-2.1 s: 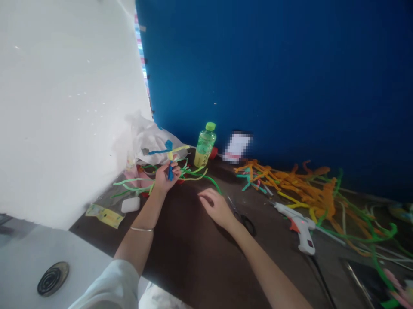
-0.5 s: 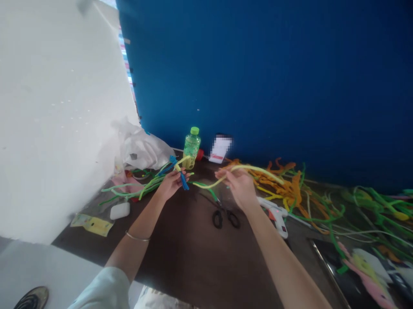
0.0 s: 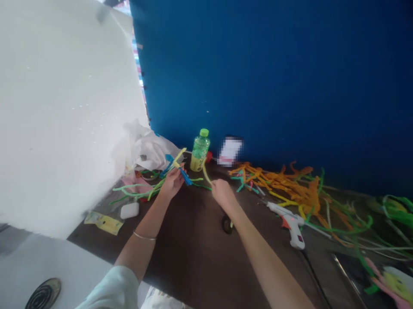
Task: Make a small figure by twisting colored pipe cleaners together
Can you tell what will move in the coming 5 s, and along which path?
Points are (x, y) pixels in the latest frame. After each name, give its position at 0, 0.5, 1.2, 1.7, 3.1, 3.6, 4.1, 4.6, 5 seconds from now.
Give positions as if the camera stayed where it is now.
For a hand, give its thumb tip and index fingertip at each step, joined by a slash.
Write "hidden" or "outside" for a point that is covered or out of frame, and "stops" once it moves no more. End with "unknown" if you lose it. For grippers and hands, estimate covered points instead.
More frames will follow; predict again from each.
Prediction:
blue and yellow pipe cleaner figure: (177, 166) (201, 179) (218, 182) (217, 182) (215, 183) (206, 175) (217, 182) (219, 183) (219, 184)
pale yellow pipe cleaner: (212, 185) (243, 196) stops
left hand: (182, 170)/(183, 164) (204, 186)/(207, 179) (220, 192)/(220, 190) (221, 191)/(223, 186) (220, 186)/(218, 189) (213, 177)/(210, 181) (219, 185)/(222, 187) (220, 187)/(219, 189) (220, 188)/(218, 193)
right hand: (210, 185)/(207, 189) (205, 190)/(206, 185) (220, 194)/(220, 192) (222, 194)/(222, 192) (224, 193)/(226, 191) (228, 195)/(228, 185) (223, 196)/(219, 189) (224, 196)/(219, 192) (228, 196)/(222, 191)

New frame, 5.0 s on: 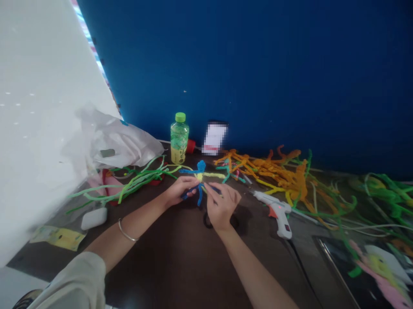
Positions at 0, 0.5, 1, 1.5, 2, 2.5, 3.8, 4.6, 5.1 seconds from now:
right hand: (210, 190)/(203, 184) (205, 191)/(201, 186) (208, 185)/(205, 186) (201, 191)/(200, 188) (204, 190)/(203, 187) (207, 185)/(207, 185) stops

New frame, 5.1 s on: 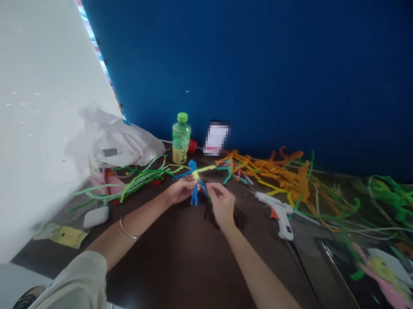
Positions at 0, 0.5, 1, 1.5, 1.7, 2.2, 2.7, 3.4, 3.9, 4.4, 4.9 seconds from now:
left hand: (198, 183)/(199, 180) (198, 181)/(198, 178) (200, 183)/(200, 179) (195, 176)/(196, 174) (196, 176)/(196, 175) (197, 177)/(198, 175) (194, 176)/(195, 175) (197, 177)/(197, 174) (197, 177)/(197, 172) (195, 174)/(192, 174) (201, 181)/(198, 179)
right hand: (208, 187)/(206, 186) (207, 191)/(203, 185) (213, 183)/(214, 182) (207, 189)/(206, 183) (207, 190)/(204, 186) (209, 184)/(209, 188) (208, 190)/(208, 184) (210, 185)/(209, 186) (210, 188)/(215, 193) (215, 187)/(217, 186) (210, 188)/(206, 185)

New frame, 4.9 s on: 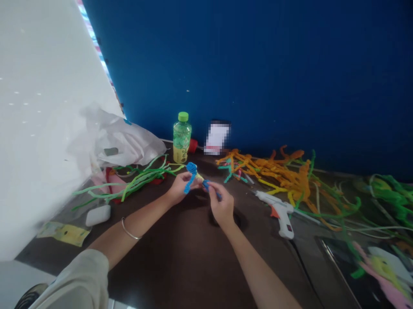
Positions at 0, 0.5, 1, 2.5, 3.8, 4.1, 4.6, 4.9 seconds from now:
right hand: (211, 188)/(207, 184) (206, 193)/(201, 186) (209, 184)/(209, 186) (206, 187)/(202, 191) (207, 187)/(207, 185) (206, 189)/(205, 189) (214, 185)/(214, 185) (213, 185)/(215, 184)

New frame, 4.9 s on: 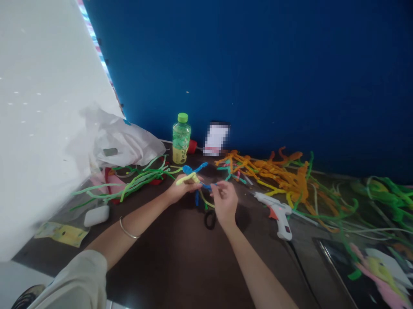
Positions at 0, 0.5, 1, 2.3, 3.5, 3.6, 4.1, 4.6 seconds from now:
blue and yellow pipe cleaner figure: (195, 178) (193, 174) (194, 175) (192, 175) (191, 171) stops
left hand: (201, 185)/(202, 180) (199, 179)/(201, 178) (199, 181)/(200, 175) (198, 180)/(200, 175) (196, 176)/(197, 172) stops
right hand: (212, 185)/(214, 184) (208, 194)/(200, 187) (209, 190)/(204, 188) (213, 185)/(210, 189) (210, 186)/(208, 192) (211, 184)/(210, 194) (210, 188)/(211, 182) (210, 185)/(208, 188)

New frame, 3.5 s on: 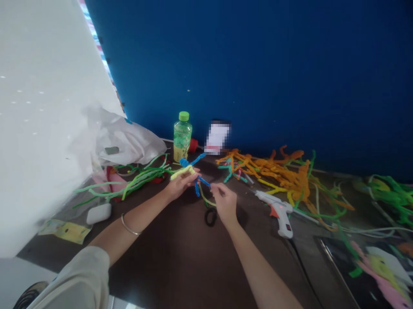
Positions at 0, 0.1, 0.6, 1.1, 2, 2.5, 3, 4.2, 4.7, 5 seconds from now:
right hand: (211, 184)/(210, 190) (212, 182)/(211, 193) (211, 186)/(212, 181) (211, 184)/(209, 186) (200, 191)/(200, 188) (205, 185)/(204, 189) (208, 185)/(208, 183) (210, 186)/(211, 184) (213, 184)/(215, 183) (213, 184)/(213, 183)

